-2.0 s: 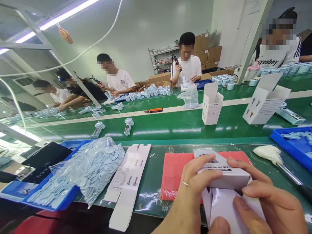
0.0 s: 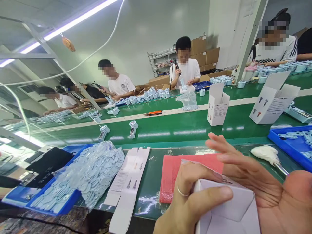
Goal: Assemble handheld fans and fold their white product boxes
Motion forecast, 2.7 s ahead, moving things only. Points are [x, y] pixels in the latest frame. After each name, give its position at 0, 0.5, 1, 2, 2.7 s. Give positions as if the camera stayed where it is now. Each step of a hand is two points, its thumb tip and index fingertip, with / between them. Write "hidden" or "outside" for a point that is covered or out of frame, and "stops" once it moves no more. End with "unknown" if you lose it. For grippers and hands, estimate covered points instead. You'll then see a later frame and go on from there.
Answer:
white product box: [225, 203] [209, 138] [189, 110] [198, 111] [198, 111]
white product box: [128, 185] [128, 185] [128, 185] [132, 177] [139, 168]
left hand: [233, 217]/[223, 194] [200, 168]/[174, 138] [191, 119]/[188, 116] [146, 169]/[131, 155] [164, 160]/[157, 148]
right hand: [294, 157]/[222, 156] [210, 150]/[202, 140] [211, 175]/[207, 167] [199, 184]/[197, 175] [168, 170]/[176, 146]

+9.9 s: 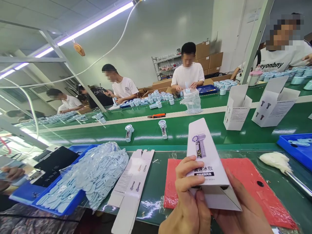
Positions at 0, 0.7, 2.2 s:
white product box: [209, 166] [213, 161] [189, 160]
left hand: [204, 189]/[203, 182] [218, 185]/[192, 160] [179, 168]/[184, 150]
right hand: [224, 168]/[205, 165] [216, 169]/[215, 157] unknown

